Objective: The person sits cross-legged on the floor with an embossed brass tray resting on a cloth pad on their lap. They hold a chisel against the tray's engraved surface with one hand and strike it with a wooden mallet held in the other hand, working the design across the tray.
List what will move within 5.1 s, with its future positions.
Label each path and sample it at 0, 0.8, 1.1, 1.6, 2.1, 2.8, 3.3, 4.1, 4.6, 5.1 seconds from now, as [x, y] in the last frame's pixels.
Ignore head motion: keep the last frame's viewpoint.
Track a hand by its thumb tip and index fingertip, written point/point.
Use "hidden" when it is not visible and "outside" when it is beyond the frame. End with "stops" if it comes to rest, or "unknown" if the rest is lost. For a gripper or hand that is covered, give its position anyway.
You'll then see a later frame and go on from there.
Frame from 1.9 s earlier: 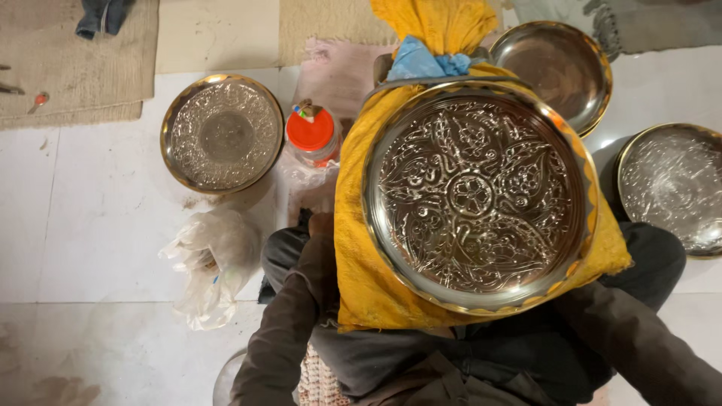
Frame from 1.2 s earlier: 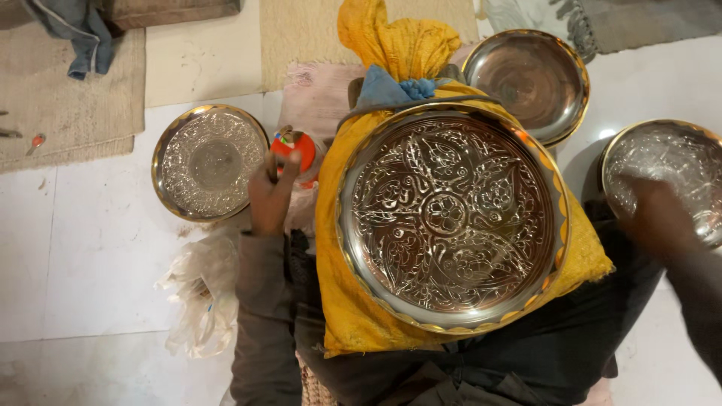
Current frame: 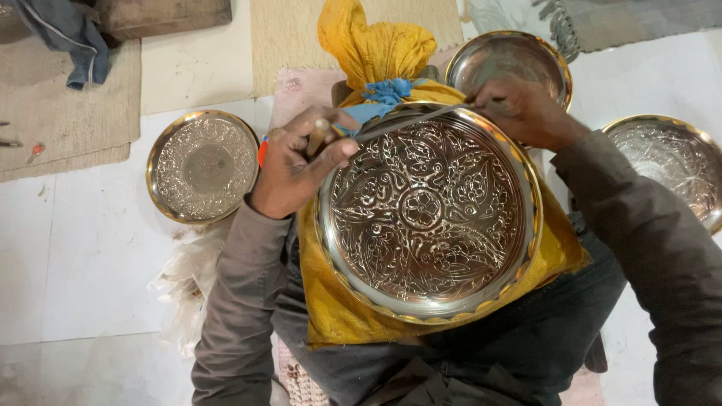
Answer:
thin grey cord: [412, 120] [421, 183] [423, 180] [418, 183] [420, 174] [416, 189] stops
small chisel: [318, 136] [276, 222] hidden hidden hidden hidden [281, 226] [323, 207] [314, 214] [306, 203]
left hand: [355, 143]/[336, 138] [297, 206]/[303, 224] [327, 199]/[333, 206] [368, 202]/[370, 210] [365, 206]/[368, 215] [349, 215]/[353, 225] [268, 195]/[291, 201] [327, 200]/[312, 186] [317, 207]/[310, 193] [310, 195]/[309, 186]
right hand: [480, 114]/[483, 113] [526, 136]/[515, 144] [528, 152]/[511, 175] [503, 183]/[486, 199] [491, 187]/[473, 204] [556, 168]/[526, 179] [512, 207]/[548, 169] [520, 210]/[543, 163] [441, 304]/[459, 237] [415, 310]/[419, 238]

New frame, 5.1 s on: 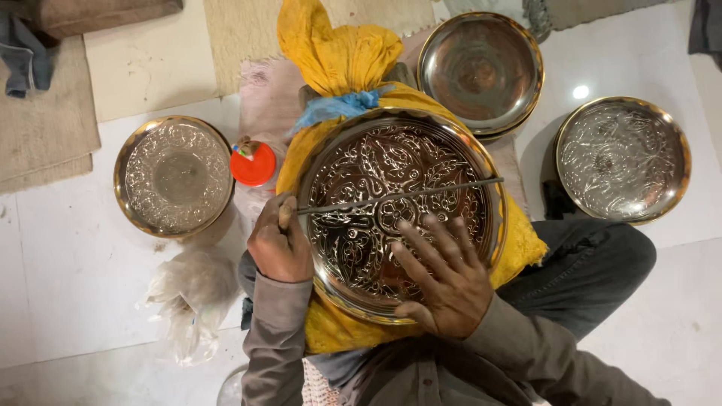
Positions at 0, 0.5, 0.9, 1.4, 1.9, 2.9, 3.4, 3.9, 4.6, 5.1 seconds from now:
small chisel: [287, 213] [258, 215] [351, 186] [383, 191] [415, 205] [462, 225] [464, 227] [466, 224] [462, 233] [463, 235]
wooden mallet: hidden hidden hidden [632, 344] [575, 226] [528, 223] [540, 223] [565, 206] [505, 223] [508, 229]
left hand: [289, 205]/[288, 194] [279, 211]/[269, 198] [369, 193]/[353, 185] [393, 220]/[382, 174] [418, 232]/[416, 194] [435, 244]/[460, 224] [434, 241]/[463, 221] [435, 242]/[460, 217] [433, 246]/[463, 223] [431, 246]/[468, 227]
right hand: [399, 314]/[400, 245] [652, 243]/[699, 239] [574, 298]/[590, 311] [623, 313]/[615, 319] [558, 266]/[568, 230] [526, 273]/[543, 222] [521, 266]/[547, 221] [524, 263]/[548, 223] [521, 275]/[538, 229] [519, 276]/[539, 233]

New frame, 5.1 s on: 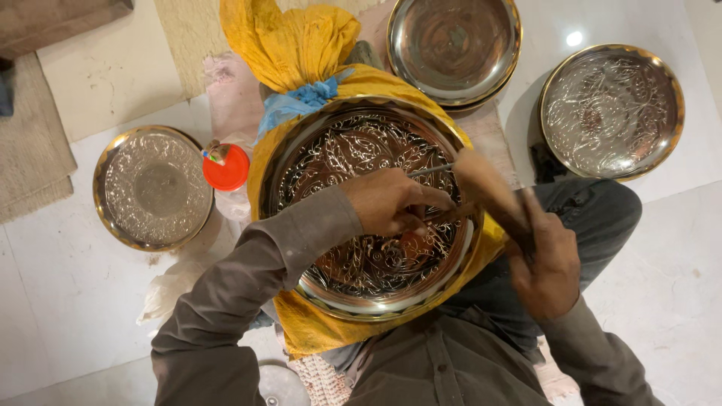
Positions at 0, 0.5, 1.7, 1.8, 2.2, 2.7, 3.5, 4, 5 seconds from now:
small chisel: [449, 214] [453, 217] [444, 191] [444, 194] [432, 186] [434, 191] [449, 201] [451, 204] [455, 213]
wooden mallet: [496, 201] [525, 203] [516, 187] [544, 170] [536, 168] [509, 166] [506, 172] [504, 165] [503, 173]
left hand: [418, 229]/[454, 206] [417, 234]/[453, 209] [429, 224]/[447, 187] [424, 223]/[445, 188] [419, 218]/[433, 180] [427, 226]/[438, 184] [433, 234]/[449, 193] [434, 236]/[455, 192] [434, 239]/[460, 200]
right hand: [511, 247]/[527, 202] [511, 246]/[543, 203] [505, 254]/[523, 207] [519, 241]/[542, 191] [504, 241]/[524, 218] [493, 236]/[515, 211] [506, 226]/[516, 214] [513, 212]/[533, 203] [514, 219]/[527, 210]

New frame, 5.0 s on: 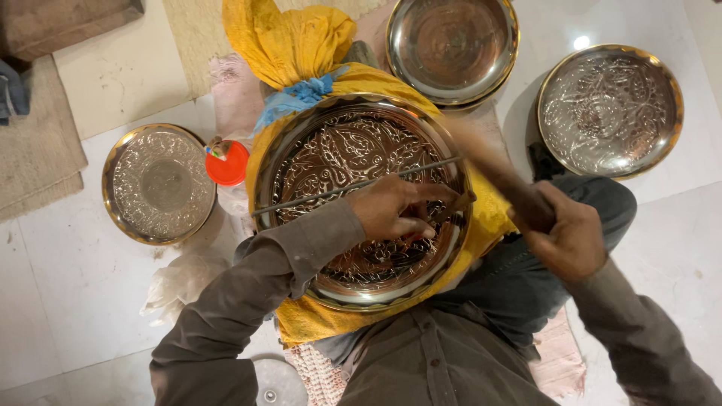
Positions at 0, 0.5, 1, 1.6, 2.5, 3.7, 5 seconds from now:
wooden mallet: [500, 171] [510, 171] [528, 178] [568, 176] [491, 170] [544, 144] [539, 172]
left hand: [430, 236]/[457, 197] [431, 240]/[463, 200] [431, 240]/[468, 203] [431, 237]/[468, 202] [425, 234]/[438, 200] [427, 231]/[444, 193] [427, 230]/[452, 195]
right hand: [511, 218]/[524, 208] [516, 214]/[525, 204] [510, 219]/[521, 214] [514, 218]/[524, 221] [500, 225]/[510, 211] [504, 203]/[508, 197] [513, 214]/[520, 204]

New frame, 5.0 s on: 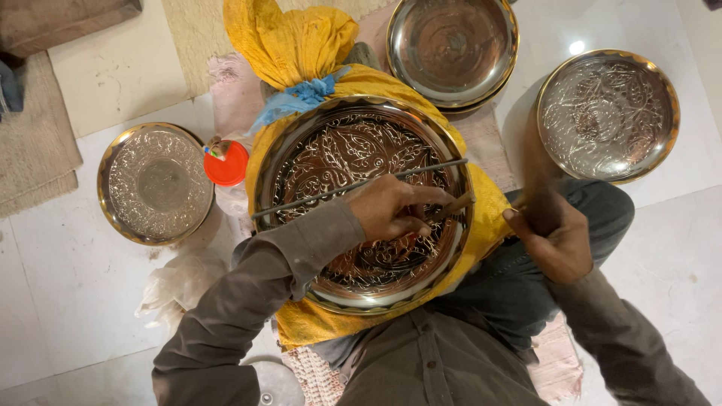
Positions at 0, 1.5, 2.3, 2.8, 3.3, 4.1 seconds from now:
small chisel: [449, 209] [448, 211] [448, 212] [440, 187] [455, 215] [457, 216]
wooden mallet: [538, 175] [491, 195] [496, 188] [540, 175] [539, 182] [557, 177]
left hand: [426, 232]/[452, 197] [425, 235]/[453, 200] [428, 237]/[457, 206] [430, 222]/[445, 176] [431, 240]/[460, 208] [428, 243]/[457, 210]
right hand: [512, 217]/[518, 207] [506, 230]/[514, 211] [508, 229]/[522, 213] [511, 240]/[526, 209] [504, 232]/[512, 225] [511, 218]/[514, 211]

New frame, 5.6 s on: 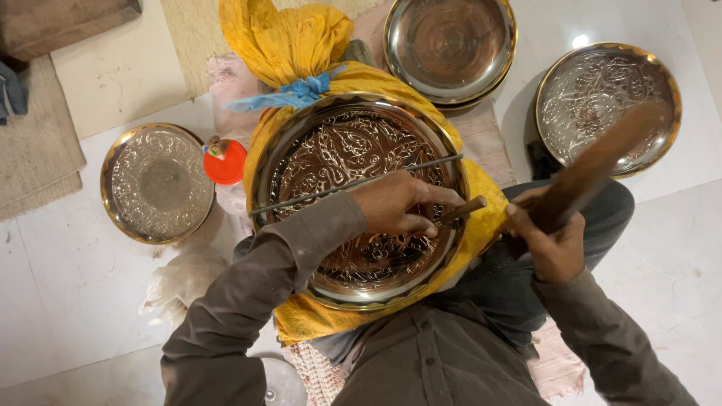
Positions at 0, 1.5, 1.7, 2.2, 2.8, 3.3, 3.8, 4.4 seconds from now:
small chisel: [460, 211] [451, 195] [451, 198] [453, 199] stops
wooden mallet: [592, 169] [492, 176] [490, 182] [500, 177] [538, 166] [500, 188] [518, 188] [508, 197]
left hand: [433, 238]/[464, 202] [429, 225]/[456, 181] [428, 225]/[455, 183] [430, 225]/[461, 185] [431, 228]/[461, 189] [432, 226]/[466, 189] stops
right hand: [514, 209]/[518, 200] [509, 209]/[510, 187] [507, 216]/[507, 188] [512, 209]/[516, 192] [503, 210]/[511, 203] [512, 213]/[518, 194] [512, 214]/[527, 202] [518, 224]/[526, 203]

